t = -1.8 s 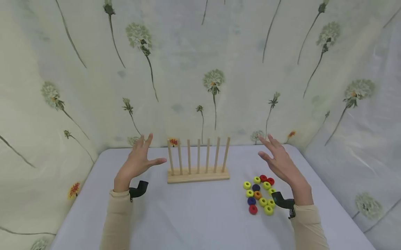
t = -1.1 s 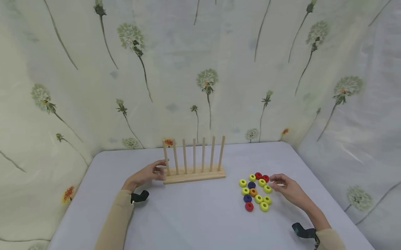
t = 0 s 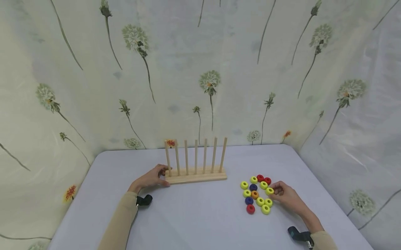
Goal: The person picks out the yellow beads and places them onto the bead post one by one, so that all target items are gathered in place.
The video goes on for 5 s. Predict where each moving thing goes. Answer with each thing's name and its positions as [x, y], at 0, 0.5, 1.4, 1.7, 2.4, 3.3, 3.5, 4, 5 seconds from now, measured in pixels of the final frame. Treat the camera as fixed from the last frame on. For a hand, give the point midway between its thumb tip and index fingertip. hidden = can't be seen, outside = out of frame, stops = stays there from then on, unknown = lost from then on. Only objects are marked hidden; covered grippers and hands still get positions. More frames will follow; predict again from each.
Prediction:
yellow bead: [269, 191] [272, 188] [234, 175] [221, 166] [204, 143] [197, 136] [197, 136] [196, 137] [197, 142]
right hand: [274, 190] [276, 187] [240, 173] [227, 165] [211, 144] [204, 136] stops

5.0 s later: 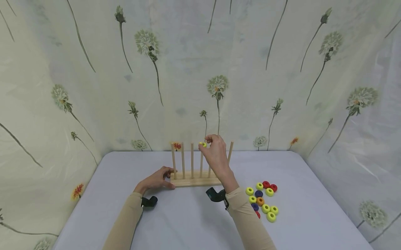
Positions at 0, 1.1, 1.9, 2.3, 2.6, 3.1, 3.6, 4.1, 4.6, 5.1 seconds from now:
yellow bead: [203, 145] [201, 177] stops
yellow bead: [274, 210] [274, 210] [274, 210] [274, 209] [275, 209] [275, 204] [261, 191] [232, 177] [213, 153] [204, 140]
right hand: [209, 141] [231, 172] [277, 200] [277, 206] [277, 207] [277, 201] [264, 188] [237, 175] [220, 154] [213, 141]

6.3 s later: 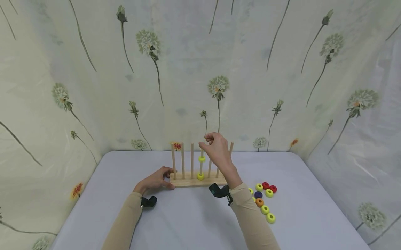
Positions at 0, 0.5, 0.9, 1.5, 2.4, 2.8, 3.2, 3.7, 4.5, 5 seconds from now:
yellow bead: [271, 218] [271, 218] [271, 218] [271, 218] [271, 218] [271, 217] [271, 216] [268, 211] [228, 185] [214, 161]
right hand: [209, 140] [210, 140] [214, 145] [240, 178] [275, 209] [275, 214] [274, 214] [271, 208] [233, 183] [221, 160]

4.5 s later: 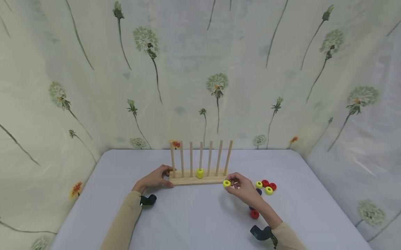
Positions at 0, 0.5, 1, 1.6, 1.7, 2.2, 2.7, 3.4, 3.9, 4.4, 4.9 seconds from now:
yellow bead: [227, 183] [213, 159] [205, 139] [203, 137] [202, 138] [201, 147] [200, 168] stops
right hand: [232, 181] [220, 159] [212, 139] [209, 138] [209, 138] [208, 138] [210, 138] [233, 164] [265, 183] [276, 188] [275, 188]

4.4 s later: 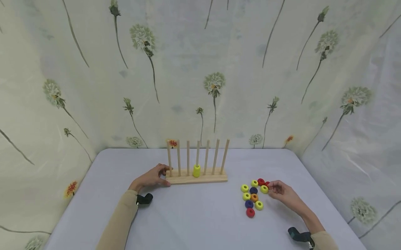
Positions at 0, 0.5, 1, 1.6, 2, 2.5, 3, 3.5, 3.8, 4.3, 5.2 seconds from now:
yellow bead: [264, 189] [264, 189] [263, 188] [264, 185] [253, 177] [224, 161] [208, 146] [202, 138] [200, 137] [199, 137] [197, 164]
right hand: [272, 187] [271, 187] [270, 188] [269, 183] [258, 174] [231, 160] [215, 146] [209, 138] stops

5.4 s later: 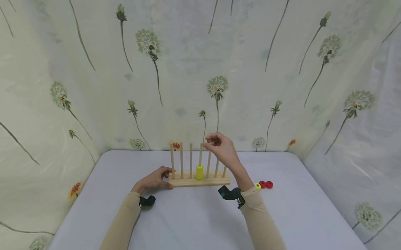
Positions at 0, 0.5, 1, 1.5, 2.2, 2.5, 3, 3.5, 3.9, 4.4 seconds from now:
yellow bead: [262, 208] [262, 208] [262, 208] [262, 208] [263, 208] [265, 206] [252, 197] [223, 182] [210, 169] [205, 146]
right hand: [213, 141] [237, 168] [262, 194] [267, 204] [267, 205] [269, 204] [256, 194] [228, 180] [216, 168] [211, 146]

